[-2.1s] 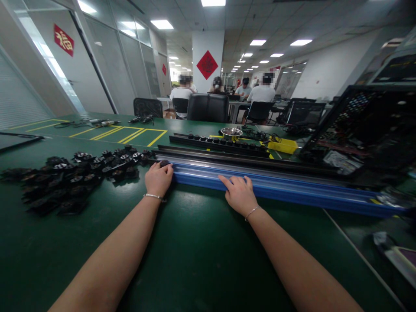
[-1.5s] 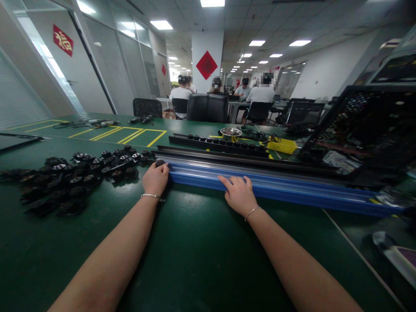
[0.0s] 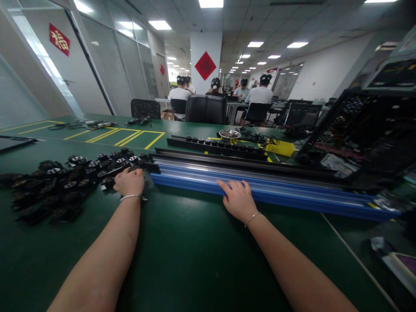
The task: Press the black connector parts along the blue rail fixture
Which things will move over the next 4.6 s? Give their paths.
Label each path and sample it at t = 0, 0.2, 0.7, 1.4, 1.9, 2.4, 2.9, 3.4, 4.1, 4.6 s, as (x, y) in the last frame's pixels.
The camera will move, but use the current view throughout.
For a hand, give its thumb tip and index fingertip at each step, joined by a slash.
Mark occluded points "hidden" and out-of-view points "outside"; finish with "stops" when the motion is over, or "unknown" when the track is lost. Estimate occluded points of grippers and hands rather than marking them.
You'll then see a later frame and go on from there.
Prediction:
black rail with socket connectors: (215, 147) (215, 147) (215, 147) (216, 151) (235, 139) (264, 194) (261, 209) (260, 206) (258, 207) (250, 203)
black socket connector: hidden hidden hidden hidden (191, 128) (206, 182) (208, 198) (213, 192) stops
black socket connector: hidden hidden hidden hidden (200, 129) (221, 183) (220, 200) (225, 194) (230, 195) (229, 195)
black socket connector: hidden hidden hidden hidden (209, 131) (236, 184) (233, 201) (237, 197) (243, 197) (241, 196)
right hand: (225, 195)/(218, 182) (230, 185)/(228, 177) (260, 157)/(264, 156) (261, 159)/(263, 157) (297, 147)/(301, 145) (390, 213)/(384, 209) (373, 230)/(375, 232) (369, 232)/(374, 229) (242, 214)/(239, 196) (242, 214)/(234, 199)

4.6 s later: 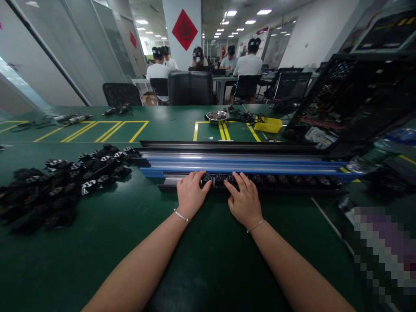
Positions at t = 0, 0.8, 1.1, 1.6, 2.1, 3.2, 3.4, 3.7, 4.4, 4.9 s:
black socket connector: (205, 179) (194, 179) (191, 178) (184, 179) (182, 179) (168, 178) (168, 178) (166, 178) (162, 178) (134, 178)
left hand: (209, 182)/(205, 173) (198, 180)/(194, 172) (194, 180)/(190, 172) (187, 179)/(184, 172) (185, 181)/(179, 180) (170, 180)/(166, 182) (170, 180)/(165, 182) (168, 180)/(163, 181) (163, 180)/(159, 181) (136, 181)/(131, 182)

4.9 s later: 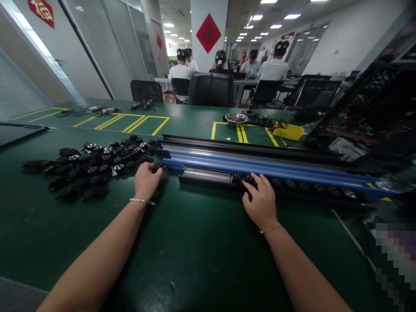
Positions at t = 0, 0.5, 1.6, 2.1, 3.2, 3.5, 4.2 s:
black socket connector: (158, 166) (114, 178) hidden hidden hidden hidden hidden
black socket connector: (237, 179) (237, 179) (235, 177) (231, 176) (223, 175) (220, 175) (216, 175)
left hand: (160, 169)/(155, 169) (123, 178)/(111, 179) (239, 180)/(236, 173) (235, 181)/(233, 172) (225, 180)/(226, 171) (221, 180)/(222, 170) (217, 179)/(217, 170)

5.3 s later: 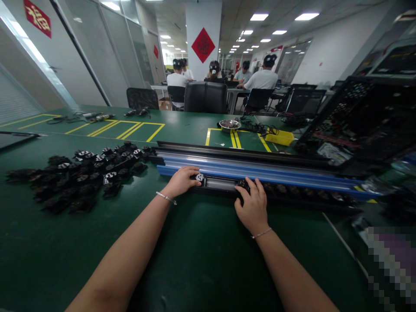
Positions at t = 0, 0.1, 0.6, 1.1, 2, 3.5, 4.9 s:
black socket connector: (200, 179) (199, 179) (195, 178) (192, 178) (184, 177) (172, 176) (127, 173)
left hand: (200, 184)/(201, 176) (199, 184)/(200, 175) (195, 183)/(197, 175) (192, 183)/(193, 175) (183, 182)/(186, 175) (172, 179)/(173, 173) (133, 174)/(125, 166)
right hand: (240, 197)/(236, 188) (240, 197)/(236, 188) (240, 198)/(236, 188) (240, 198)/(236, 188) (240, 198)/(236, 188) (240, 198)/(236, 188) (245, 196)/(247, 182)

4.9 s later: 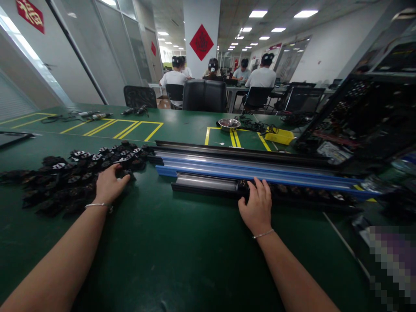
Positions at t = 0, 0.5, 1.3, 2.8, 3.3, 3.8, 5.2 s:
black socket connector: (242, 186) (242, 186) (238, 184) (223, 182) (218, 183) (216, 182) (207, 180)
left hand: (130, 175)/(123, 167) (220, 187)/(219, 176) (243, 189)/(239, 180) (226, 187)/(224, 178) (221, 186)/(221, 177) (217, 186)/(217, 177) (207, 184)/(208, 176)
right hand: (245, 197)/(248, 182) (249, 197)/(252, 181) (249, 199)/(256, 179) stops

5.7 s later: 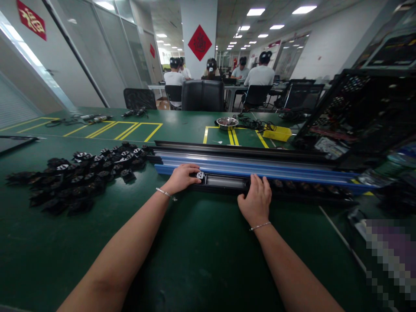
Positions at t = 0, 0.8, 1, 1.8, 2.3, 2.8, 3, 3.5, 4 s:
black socket connector: (200, 177) (195, 176) (194, 176) (188, 175) (184, 175) (181, 174) (179, 174) (175, 174) (171, 174)
left hand: (200, 181)/(201, 173) (195, 180)/(196, 172) (193, 180)/(195, 172) (187, 180)/(189, 172) (183, 179)/(185, 172) (180, 178)/(181, 172) (179, 178)/(180, 172) (175, 178)/(176, 171) (171, 177)/(172, 171)

